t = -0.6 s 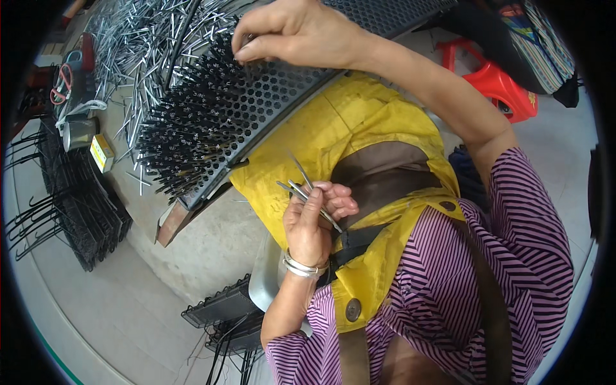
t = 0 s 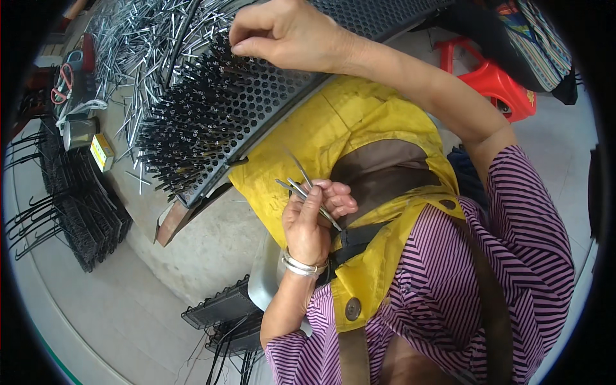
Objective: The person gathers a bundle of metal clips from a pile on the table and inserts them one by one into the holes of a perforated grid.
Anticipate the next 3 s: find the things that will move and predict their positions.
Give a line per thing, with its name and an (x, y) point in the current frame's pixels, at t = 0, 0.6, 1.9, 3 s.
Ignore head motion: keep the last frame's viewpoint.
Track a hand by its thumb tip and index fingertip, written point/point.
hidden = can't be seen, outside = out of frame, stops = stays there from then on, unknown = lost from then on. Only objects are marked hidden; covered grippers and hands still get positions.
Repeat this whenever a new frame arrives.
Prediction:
right hand: (237, 50)/(239, 46) (217, 66)/(211, 46) (208, 43)/(207, 33) (210, 76)/(201, 56)

